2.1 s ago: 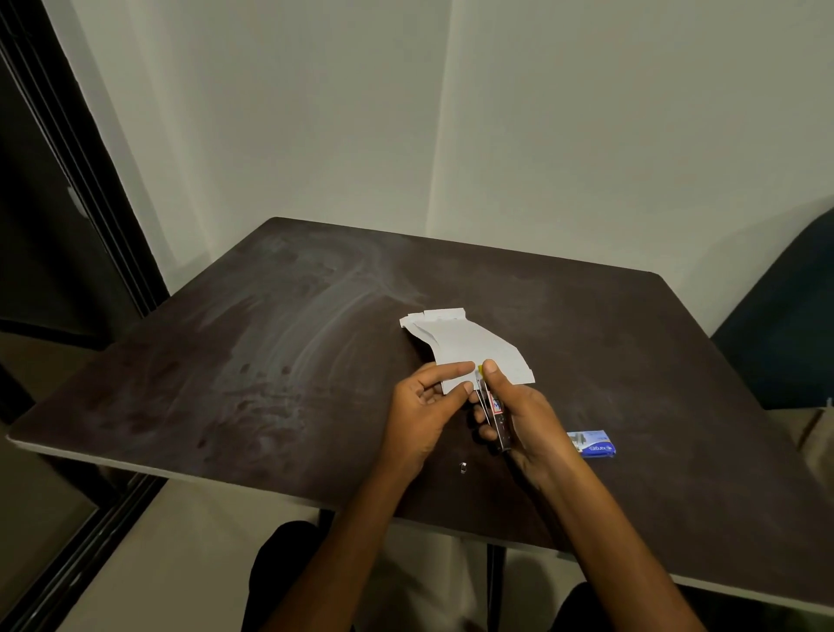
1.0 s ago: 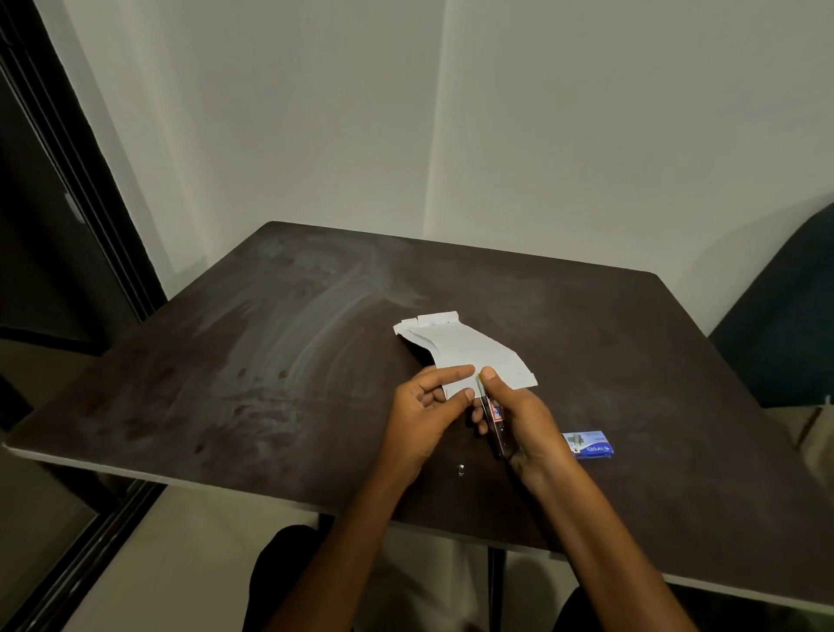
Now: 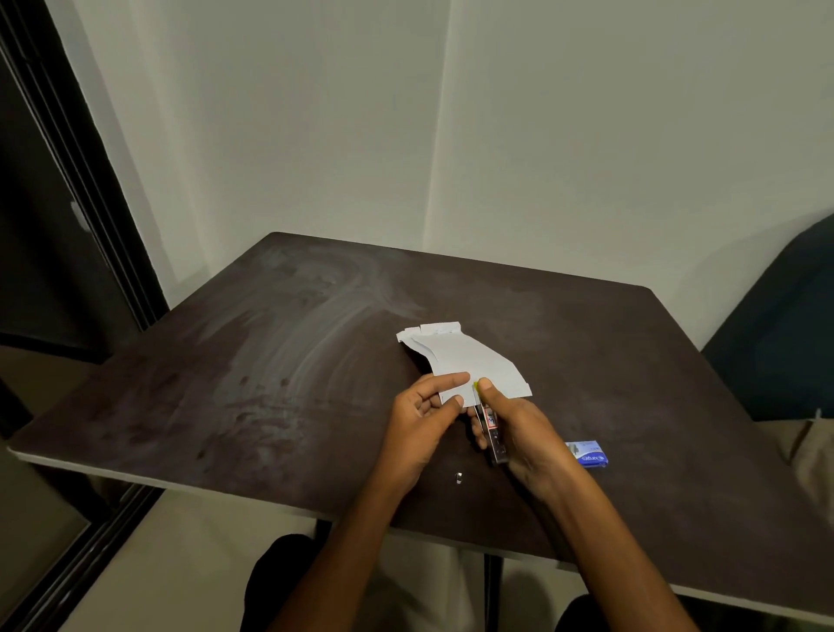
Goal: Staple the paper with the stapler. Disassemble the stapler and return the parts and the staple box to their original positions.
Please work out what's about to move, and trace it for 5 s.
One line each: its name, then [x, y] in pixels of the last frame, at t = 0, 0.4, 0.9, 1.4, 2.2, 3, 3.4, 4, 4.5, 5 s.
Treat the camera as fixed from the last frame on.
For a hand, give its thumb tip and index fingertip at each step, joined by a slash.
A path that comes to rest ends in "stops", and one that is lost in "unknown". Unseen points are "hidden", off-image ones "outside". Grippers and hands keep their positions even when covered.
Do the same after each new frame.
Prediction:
white paper sheets: [465, 361] [464, 363] [464, 367] [461, 369] [441, 355] [438, 351] [454, 356] [453, 360] [496, 350] [622, 355]
metal stapler with yellow tips: [491, 425] [490, 427] [493, 429] [492, 426] [498, 411] [479, 434] [476, 439] [487, 447] stops
left hand: [460, 399]/[468, 376] [462, 402]/[471, 378] [460, 408]/[476, 379] [470, 408]/[477, 381] [454, 391]/[452, 365] [453, 386]/[450, 360] [462, 393]/[459, 364] [449, 392]/[451, 376] [478, 381]/[485, 369] [611, 385]/[610, 373]
right hand: [478, 377]/[462, 405] [476, 375]/[466, 395] [476, 378]/[470, 410] [475, 388]/[472, 424] [472, 396]/[465, 400] [464, 432]/[468, 408] [461, 435]/[469, 416] [481, 405]/[472, 390] [509, 395]/[498, 374] [642, 400]/[626, 381]

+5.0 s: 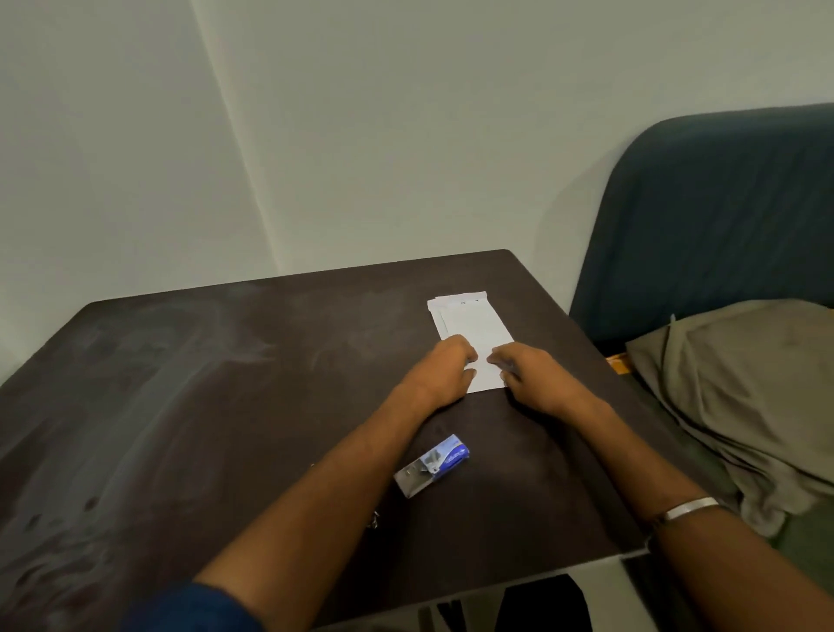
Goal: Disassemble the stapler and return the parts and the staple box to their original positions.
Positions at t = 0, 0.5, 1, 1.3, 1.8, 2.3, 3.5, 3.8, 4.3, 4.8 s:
white paper sheets: [473, 336] [496, 328] [499, 337] stops
metal stapler with yellow tips: [329, 503] [329, 503] [329, 503] [329, 503] [326, 506] [308, 495] [271, 498] [279, 484] [280, 492] [274, 498]
blue staple box: [433, 465] [433, 465] [433, 465] [420, 476] stops
left hand: [473, 368]/[473, 355] [493, 353]/[492, 334] [365, 399]/[371, 392] [331, 464]/[335, 450] [318, 505]/[324, 452] [304, 501]/[298, 440] [272, 469]/[266, 447] [292, 484]/[281, 444] [278, 463]/[302, 454] [278, 478]/[286, 438]
right hand: [504, 374]/[488, 358] [533, 358]/[519, 343] [491, 411]/[467, 397] [438, 461]/[420, 441] [358, 507]/[351, 475] [315, 507]/[315, 480] [253, 515]/[277, 500] [318, 490]/[302, 475] [298, 486]/[300, 475] [299, 489]/[304, 455]

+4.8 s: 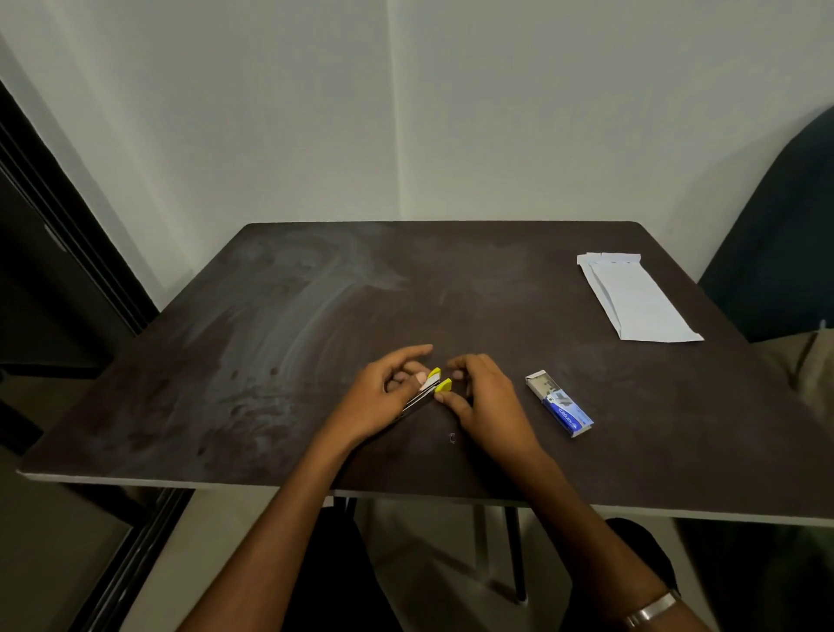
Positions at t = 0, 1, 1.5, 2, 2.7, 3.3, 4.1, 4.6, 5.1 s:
metal stapler with yellow tips: [420, 395] [425, 391] [423, 390] [424, 395] [456, 391] [433, 389] [433, 389] [433, 389] [424, 390]
blue staple box: [559, 403] [559, 403] [559, 403] [559, 403] [559, 403] [560, 402] [582, 414] [548, 385] [457, 382]
left hand: [424, 380]/[431, 349] [438, 406]/[438, 374] [433, 402]/[434, 374] [442, 404]/[443, 378] [481, 397]/[480, 372] [526, 377]/[543, 366] [561, 417]/[561, 406] [519, 396]/[523, 371] [424, 397]/[425, 377]
right hand: [439, 393]/[445, 367] [442, 399]/[447, 388] [447, 402]/[448, 361] [447, 443]/[444, 424] [552, 368]/[545, 360] [551, 417]/[564, 389] [576, 424]/[562, 391] [542, 400]/[533, 373] [455, 390]/[446, 366]

